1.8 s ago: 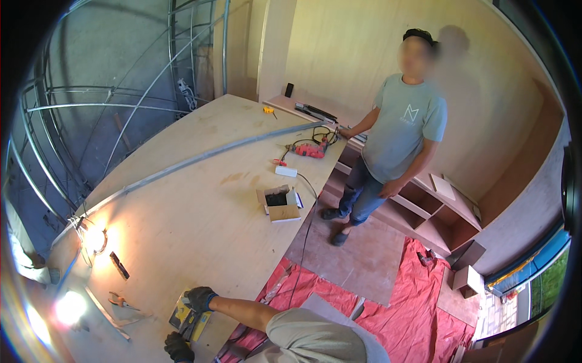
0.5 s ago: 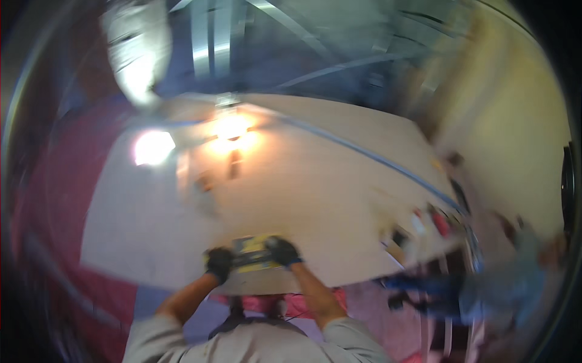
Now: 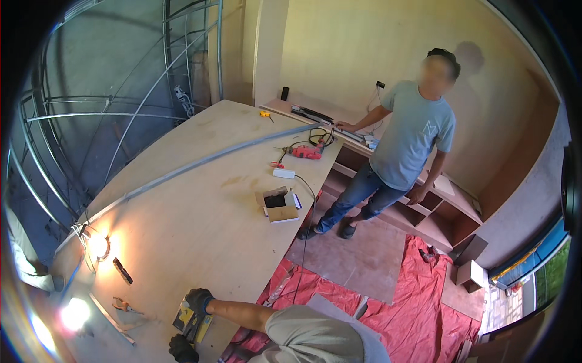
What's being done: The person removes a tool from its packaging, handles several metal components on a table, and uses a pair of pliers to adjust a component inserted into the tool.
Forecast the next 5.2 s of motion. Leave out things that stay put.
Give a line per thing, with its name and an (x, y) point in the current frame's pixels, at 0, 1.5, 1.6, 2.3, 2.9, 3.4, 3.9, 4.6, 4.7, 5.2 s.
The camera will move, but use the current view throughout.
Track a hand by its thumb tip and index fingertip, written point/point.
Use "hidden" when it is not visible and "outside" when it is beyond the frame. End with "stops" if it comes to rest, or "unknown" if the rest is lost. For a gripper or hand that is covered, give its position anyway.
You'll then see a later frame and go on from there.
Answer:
yellow-handled rivet tool in Stanley blister pack: (192, 323) (192, 331) (196, 323) (199, 324) (199, 324) (201, 328) (206, 327) (204, 322) stops
small silver metal piece: hidden hidden hidden (197, 303) (198, 304) (202, 306) (218, 310) hidden hidden hidden
left hand: (189, 346)/(181, 340) (188, 349)/(186, 349) (190, 342)/(189, 341) (192, 343)/(187, 341) (192, 342)/(187, 342) (193, 344)/(186, 343) (194, 344)/(188, 342) (196, 345)/(189, 341) (196, 346)/(186, 339) (200, 343)/(193, 338)
right hand: (196, 311)/(192, 303) (192, 313)/(191, 307) (197, 309)/(195, 302) (198, 302)/(199, 297) (198, 303)/(196, 300) (206, 307)/(203, 304) (225, 313)/(221, 309) (215, 311)/(215, 304) (212, 310)/(215, 306) (218, 308)/(217, 306)

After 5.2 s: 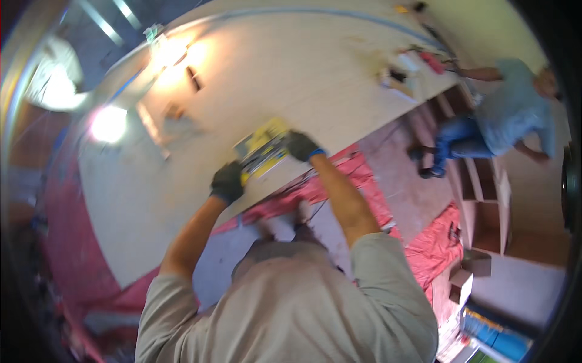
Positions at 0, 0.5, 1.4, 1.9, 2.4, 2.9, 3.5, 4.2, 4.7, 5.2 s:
yellow-handled rivet tool in Stanley blister pack: (262, 154) (262, 157) (263, 151) (262, 148) (262, 148) (266, 147) (256, 151) (265, 172) (274, 172) (284, 168)
small silver metal piece: hidden (283, 152) (274, 165) (280, 148) (279, 153) (278, 157) (290, 154) (326, 139) (325, 152) (328, 153)
left hand: (244, 177)/(238, 170) (246, 188)/(241, 177) (251, 185)/(242, 176) (257, 182)/(245, 176) (258, 180)/(247, 176) (268, 185)/(255, 178) (254, 193)/(246, 185) (226, 176)/(233, 163) (239, 155)/(253, 142) (250, 145)/(259, 138)
right hand: (284, 146)/(283, 144) (287, 156)/(291, 145) (274, 177)/(276, 174) (282, 153)/(287, 147) (272, 158)/(275, 154) (280, 165)/(279, 159) (288, 162)/(288, 158) (332, 137)/(325, 128) (327, 151)/(320, 148) (323, 165)/(322, 151)

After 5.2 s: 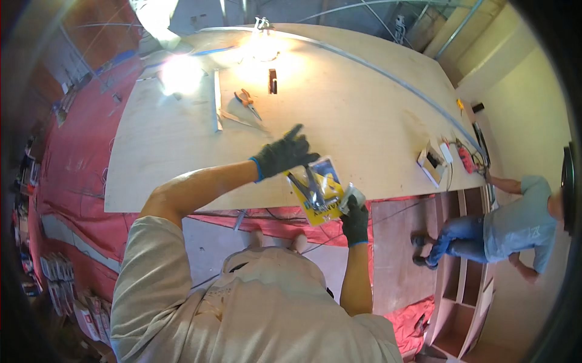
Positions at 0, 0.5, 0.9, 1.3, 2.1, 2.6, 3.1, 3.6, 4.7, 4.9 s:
yellow-handled rivet tool in Stanley blister pack: (314, 191) (294, 191) stops
small silver metal piece: (352, 198) (324, 200) (315, 198) (310, 187) (297, 179) (299, 186) (303, 195) (294, 177) (294, 183) (298, 180)
left hand: (301, 157)/(311, 156) (282, 161)/(293, 157) (272, 171)/(279, 160) (285, 154)/(270, 152) (283, 149)/(269, 142) (281, 151)/(269, 143) (281, 152)/(268, 144) (282, 151)/(270, 144) (280, 153)/(273, 140) (285, 166)/(293, 160)
right hand: (343, 205)/(348, 193) (323, 199)/(322, 195) (315, 201)/(319, 197) (314, 189)/(316, 184) (304, 184)/(299, 176) (305, 193)/(302, 184) (309, 200)/(306, 195) (299, 181)/(296, 174) (301, 187)/(296, 176) (304, 185)/(299, 174)

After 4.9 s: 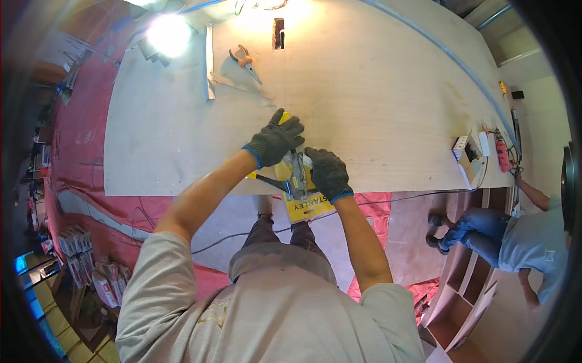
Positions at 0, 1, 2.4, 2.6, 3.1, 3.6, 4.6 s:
yellow-handled rivet tool in Stanley blister pack: (296, 177) (331, 135) (289, 109) (298, 140) (300, 131) (300, 131) (322, 136)
small silver metal piece: (307, 161) (351, 119) (371, 149) (379, 153) (475, 172) (397, 222) (342, 200)
left hand: (292, 143)/(302, 136) (327, 112)/(324, 107) (247, 125)/(240, 121) (274, 163)/(264, 165) (168, 116)/(173, 97) (248, 156)/(237, 138) (305, 172)/(305, 176)
right hand: (314, 167)/(309, 153) (343, 124)/(353, 109) (363, 152)/(370, 148) (370, 155)/(377, 150) (463, 171)/(460, 160) (385, 225)/(383, 219) (340, 204)/(336, 192)

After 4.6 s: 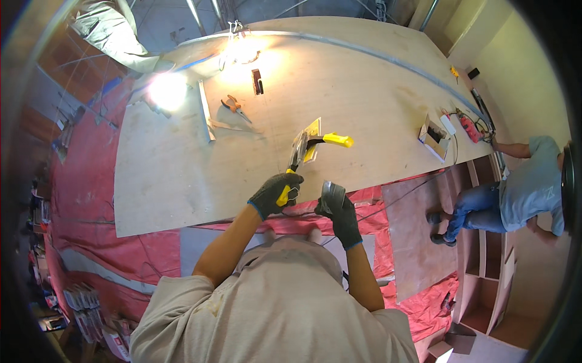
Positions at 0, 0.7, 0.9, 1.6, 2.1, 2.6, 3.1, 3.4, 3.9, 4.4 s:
yellow-handled rivet tool in Stanley blister pack: (305, 148) (317, 162) (323, 160) (336, 163) (329, 158) (329, 153) (327, 152) (320, 159) (295, 119) (295, 165)
small silver metal piece: (333, 195) (330, 165) (335, 168) (348, 170) (341, 163) (340, 159) (336, 159) (336, 167) (353, 219) (351, 189)
left hand: (297, 177)/(298, 182) (306, 196)/(313, 198) (312, 196)/(316, 197) (325, 201)/(326, 196) (313, 192)/(317, 192) (309, 187)/(319, 193) (311, 191)/(319, 196) (312, 195)/(315, 199) (274, 164)/(265, 157) (265, 168)/(267, 159)
right hand: (331, 197)/(326, 191) (319, 171)/(320, 161) (323, 173)/(321, 166) (337, 174)/(340, 162) (332, 167)/(334, 156) (331, 163)/(331, 160) (330, 166)/(329, 165) (328, 169)/(328, 159) (348, 221)/(348, 218) (346, 193)/(351, 177)

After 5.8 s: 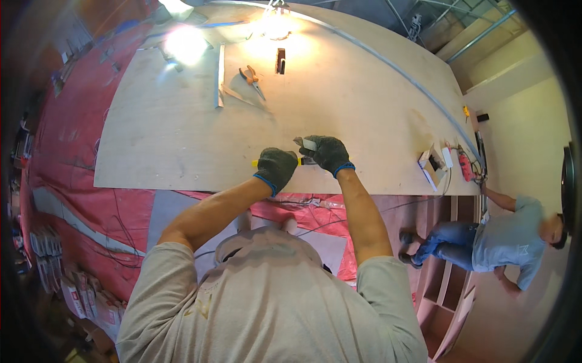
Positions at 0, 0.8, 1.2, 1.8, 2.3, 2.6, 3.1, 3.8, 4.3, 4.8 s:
yellow-handled rivet tool in Stanley blister pack: (303, 162) (315, 160) (321, 163) (319, 171) (315, 173) (316, 172) (315, 173) (316, 172) (313, 177) (311, 176)
small silver metal piece: (306, 143) (326, 147) (327, 140) (325, 146) (322, 154) (327, 169) (340, 157) (322, 138) (308, 130) (311, 123)
left hand: (286, 165)/(286, 162) (299, 133)/(300, 133) (307, 124)/(304, 125) (310, 122)/(307, 112) (308, 122)/(307, 112) (310, 122)/(310, 112) (308, 123)/(308, 113) (303, 138)/(305, 138) (299, 149)/(297, 146) (297, 149)/(295, 148)
right hand: (301, 152)/(306, 143) (328, 153)/(330, 144) (328, 143)/(331, 140) (323, 151)/(325, 145) (326, 161)/(324, 152) (335, 175)/(329, 165) (344, 157)/(341, 158) (318, 142)/(323, 131) (313, 138)/(314, 126) (311, 135)/(317, 115)

